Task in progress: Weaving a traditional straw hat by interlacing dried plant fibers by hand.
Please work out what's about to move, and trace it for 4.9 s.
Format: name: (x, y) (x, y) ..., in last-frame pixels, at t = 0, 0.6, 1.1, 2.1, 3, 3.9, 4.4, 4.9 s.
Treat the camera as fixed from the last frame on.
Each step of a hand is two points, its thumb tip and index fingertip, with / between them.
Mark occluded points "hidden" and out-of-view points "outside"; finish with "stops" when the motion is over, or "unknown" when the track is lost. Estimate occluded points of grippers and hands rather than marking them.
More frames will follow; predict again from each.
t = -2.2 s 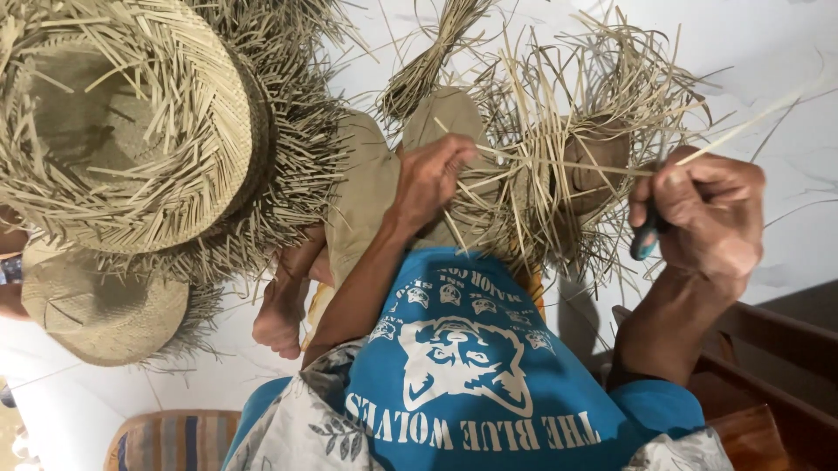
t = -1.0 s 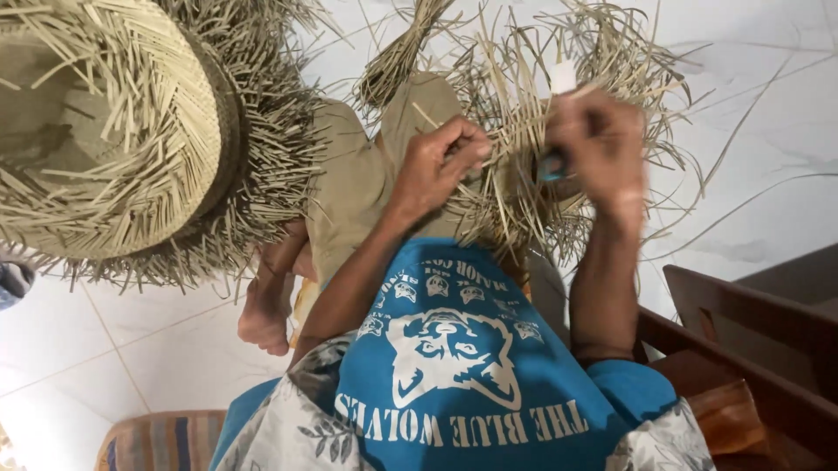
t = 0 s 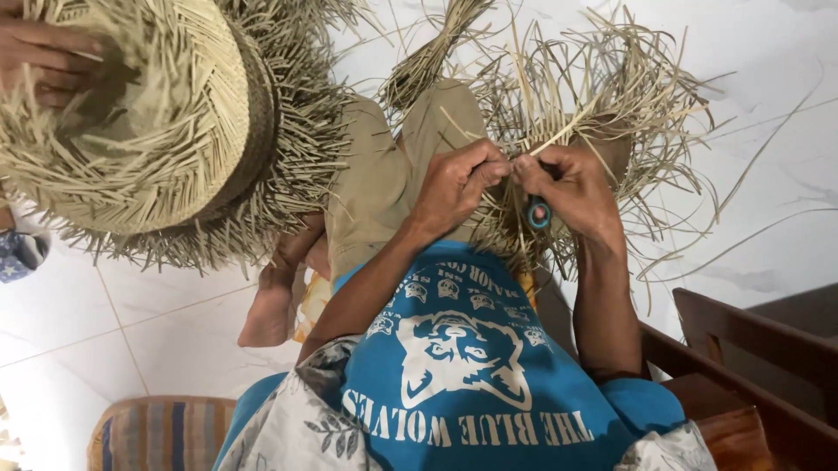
teal-handled scissors: (537, 208) (653, 216) (775, 227) (638, 182) (512, 204) (603, 208) (698, 203) hidden
single straw strip: (543, 144) (560, 154) (395, 149) (561, 125) (508, 159) (540, 164) (560, 145) (435, 127)
left hand: (504, 159)/(507, 172) (429, 152)/(428, 167) (372, 122)/(377, 113) (401, 104)/(404, 97) (496, 159)/(502, 157) (478, 172)/(474, 170) (440, 139)/(432, 131) (422, 120)/(417, 121)
right hand: (523, 160)/(526, 183) (673, 171)/(673, 186) (810, 249)/(788, 206) (679, 167)/(664, 145) (513, 161)/(507, 188) (611, 154)/(598, 181) (733, 180)/(722, 196) (665, 266)/(615, 232)

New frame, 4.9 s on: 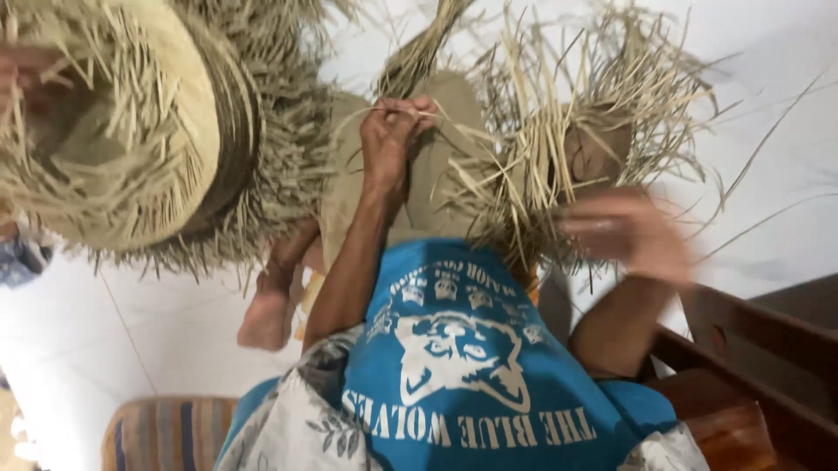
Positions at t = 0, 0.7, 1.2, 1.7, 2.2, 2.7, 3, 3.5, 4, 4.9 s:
single straw strip: (426, 116) (526, 149) (504, 99) (469, 132) (449, 155) (452, 161) (446, 171) (451, 123) (448, 157) (575, 123)
stack of woven straw hats: (138, 124) (138, 124) (138, 124) (135, 124) (127, 171) (133, 200) (121, 192) (120, 164) (173, 167) (173, 167)
left hand: (411, 109)/(406, 111) (524, 178)/(533, 162) (291, 105)/(283, 61) (318, 105)/(302, 72) (265, 110)/(268, 105) (248, 208)/(244, 154) (242, 148)/(238, 97) (284, 218)/(286, 174) (451, 175)/(453, 145) (519, 150)/(535, 138)
right hand: (663, 252)/(611, 218) (544, 147)/(533, 134) (542, 143)/(533, 142) (514, 147)/(508, 147) (500, 155)/(491, 159) (496, 162)/(490, 158) (485, 168)/(481, 167) (511, 142)/(492, 152) (453, 181)/(453, 199) (643, 119)/(626, 100)

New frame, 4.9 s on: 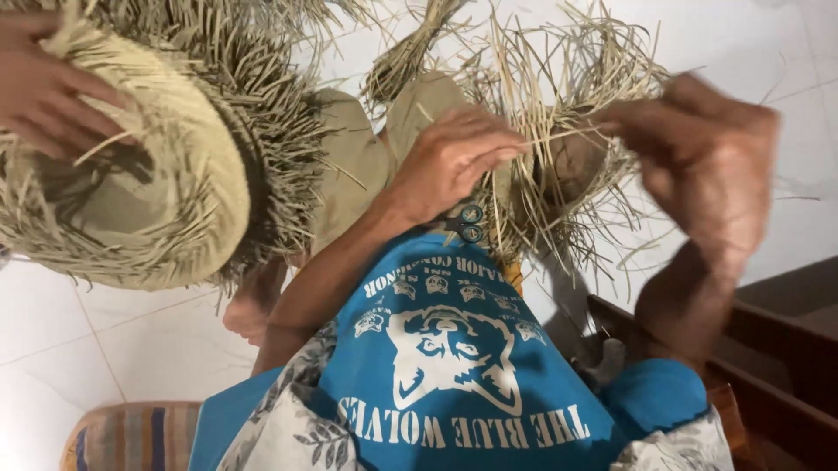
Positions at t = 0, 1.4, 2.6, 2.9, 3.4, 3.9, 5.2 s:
single straw strip: (557, 135) (479, 172) hidden hidden hidden hidden hidden
left hand: (504, 160)/(519, 148) (478, 160)/(490, 148) (461, 132)/(457, 122) (511, 138)/(511, 131) (507, 143)/(505, 139) (506, 144)/(502, 122) (512, 143)/(515, 137)
right hand: (620, 131)/(604, 113) (515, 119)/(513, 121) (522, 131)/(522, 132) (534, 131)/(527, 131) (588, 123)/(590, 103) (533, 151)/(524, 126) (531, 123)/(526, 117)

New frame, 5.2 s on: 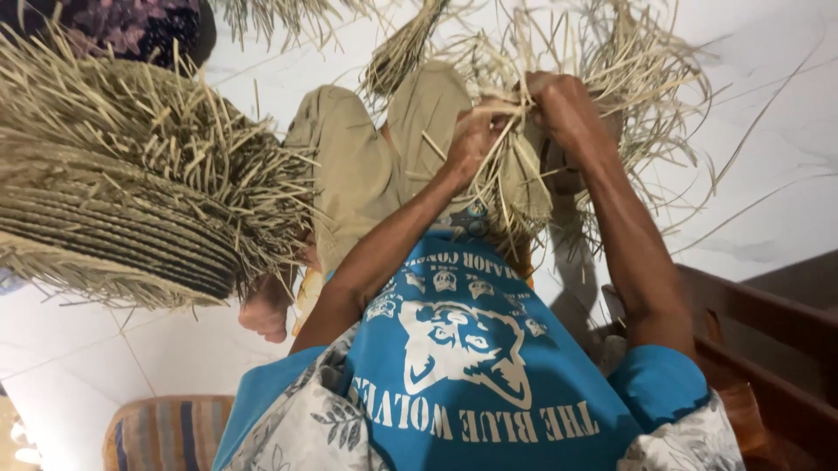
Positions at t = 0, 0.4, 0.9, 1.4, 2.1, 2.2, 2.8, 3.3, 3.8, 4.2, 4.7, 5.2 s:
left hand: (520, 126)/(523, 120) (502, 111)/(508, 109) (514, 126)/(517, 117) (521, 117)/(515, 128) (522, 117)/(518, 124) (522, 115)/(514, 128) (519, 117)/(519, 119) (540, 119)/(530, 123) (532, 109)/(529, 116) (534, 117)/(533, 122) (535, 105)/(522, 122) (547, 115)/(534, 119)
right hand: (540, 104)/(534, 98) (525, 131)/(523, 110) (532, 117)/(532, 100) (539, 107)/(534, 102) (533, 101)/(539, 112) (534, 121)/(535, 114) (542, 119)/(540, 103) (548, 103)/(545, 90) (543, 107)/(549, 106) (545, 84)/(543, 98) (560, 118)/(558, 112) (547, 112)/(549, 82)

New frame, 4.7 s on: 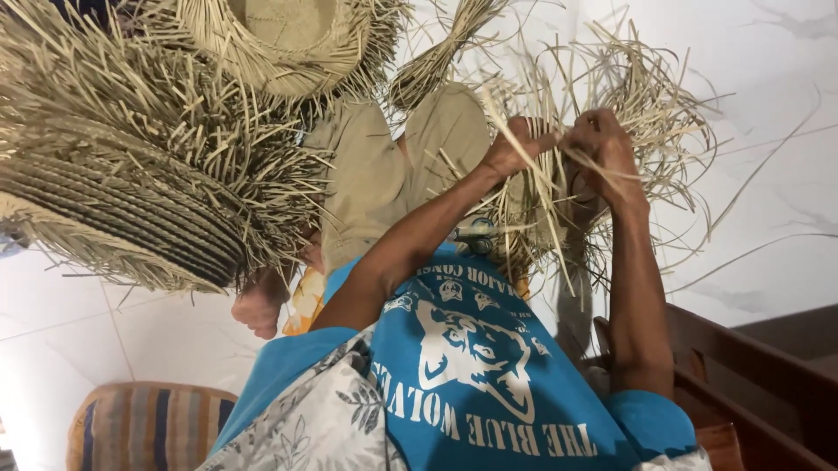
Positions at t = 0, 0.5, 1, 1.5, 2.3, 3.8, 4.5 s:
left hand: (551, 135)/(536, 150) (562, 146)/(548, 148) (561, 144)/(544, 141) (556, 140)/(553, 140) (564, 140)/(536, 125) (559, 131)/(553, 141) (571, 123)/(567, 116)
right hand: (573, 150)/(572, 145) (561, 143)/(566, 115) (570, 137)/(577, 132) (569, 137)/(579, 113) (571, 134)/(578, 127) (568, 155)/(581, 175) (604, 195)/(612, 198)

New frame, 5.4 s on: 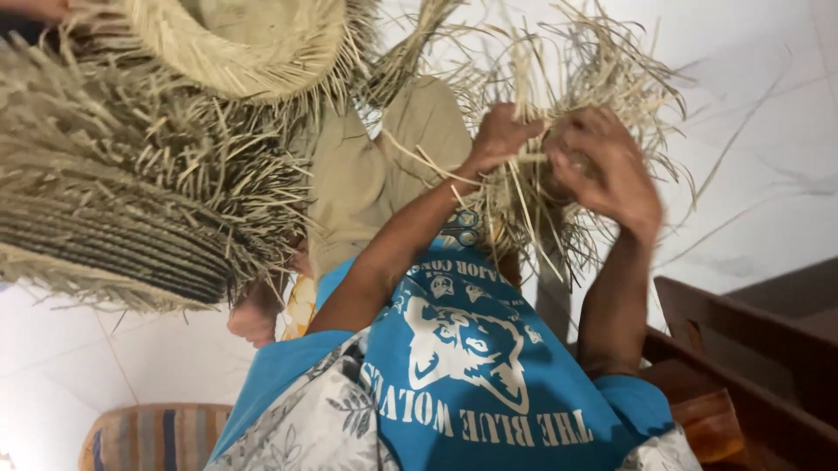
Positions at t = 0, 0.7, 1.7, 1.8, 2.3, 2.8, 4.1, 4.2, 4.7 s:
partly woven straw hat with loose fibers: (563, 147) (544, 140) (539, 145) (539, 141) (542, 160) stops
left hand: (544, 125)/(522, 114) (515, 141)/(514, 131) (520, 146)/(520, 154) (522, 149)/(523, 159) (527, 230)/(529, 198) (458, 184)/(477, 205) (430, 193)/(430, 185) (431, 189)/(430, 177) (468, 129)/(468, 128)
right hand: (550, 166)/(550, 168) (523, 163)/(529, 157) (533, 155)/(534, 159) (535, 154)/(539, 156) (492, 142)/(484, 137) (465, 179)/(454, 181) (420, 227)/(424, 235) (421, 225)/(425, 231) (414, 246)/(410, 248)

